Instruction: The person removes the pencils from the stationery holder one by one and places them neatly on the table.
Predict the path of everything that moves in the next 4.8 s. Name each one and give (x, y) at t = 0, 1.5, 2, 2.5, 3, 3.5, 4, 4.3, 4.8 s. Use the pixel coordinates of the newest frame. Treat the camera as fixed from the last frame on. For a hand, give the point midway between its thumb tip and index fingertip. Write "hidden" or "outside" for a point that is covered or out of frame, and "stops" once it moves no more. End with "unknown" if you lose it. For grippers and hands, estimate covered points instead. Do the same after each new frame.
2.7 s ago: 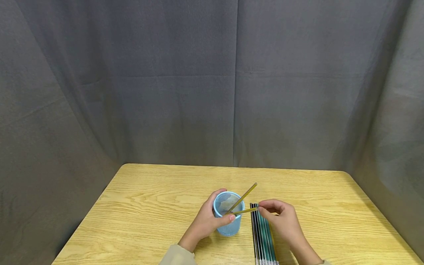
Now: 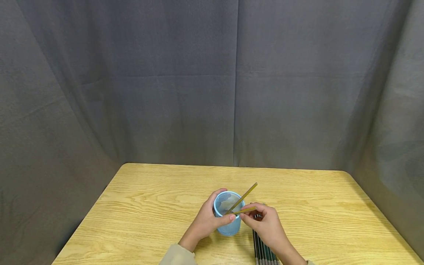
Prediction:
yellow pencil: (244, 211) (251, 204) (255, 201) (261, 198) (265, 196) (270, 199) (270, 200) (272, 202) (274, 206)
right hand: (239, 208) (253, 199) (258, 196) (264, 193) (267, 192) (269, 191) (270, 191) stops

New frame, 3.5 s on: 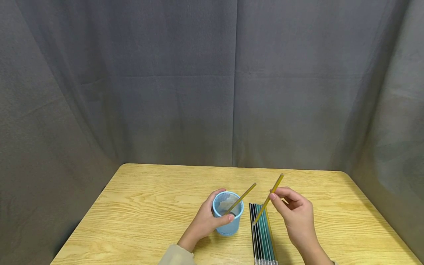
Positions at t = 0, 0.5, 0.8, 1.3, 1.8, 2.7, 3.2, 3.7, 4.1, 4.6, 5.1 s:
yellow pencil: (268, 199) (269, 200) (270, 202) (273, 206) (273, 208) (274, 213) (274, 215) (274, 217) (274, 219) (274, 222) (274, 224)
right hand: (268, 191) (269, 191) (269, 192) (270, 193) (271, 193) (271, 196) (270, 197) (270, 198) (270, 200) (269, 202) (269, 205)

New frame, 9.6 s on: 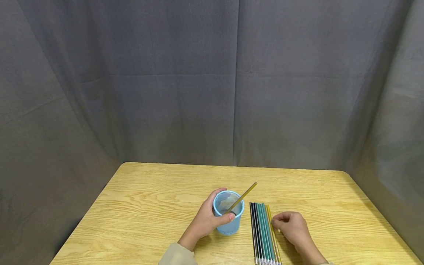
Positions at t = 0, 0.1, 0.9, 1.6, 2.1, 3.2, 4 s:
right hand: (270, 216) (270, 216) (267, 208) (264, 200) (261, 198) (250, 194) (246, 194)

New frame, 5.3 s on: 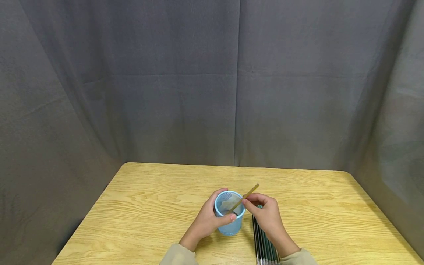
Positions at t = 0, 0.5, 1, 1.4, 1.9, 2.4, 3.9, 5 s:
yellow pencil: (242, 199) (244, 198) (246, 197) (248, 196) (251, 196) (257, 194) (273, 189) (280, 194)
right hand: (241, 196) (243, 194) (245, 192) (248, 190) (251, 189) (257, 188) (273, 183) (279, 186)

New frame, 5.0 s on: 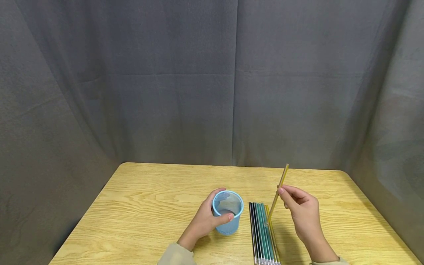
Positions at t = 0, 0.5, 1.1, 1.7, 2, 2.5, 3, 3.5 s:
yellow pencil: (278, 194) (278, 198) (279, 200) (280, 206) (280, 209) (280, 214) (278, 220) (278, 224)
right hand: (276, 185) (276, 188) (277, 189) (278, 192) (277, 194) (275, 199) (274, 203) (273, 207)

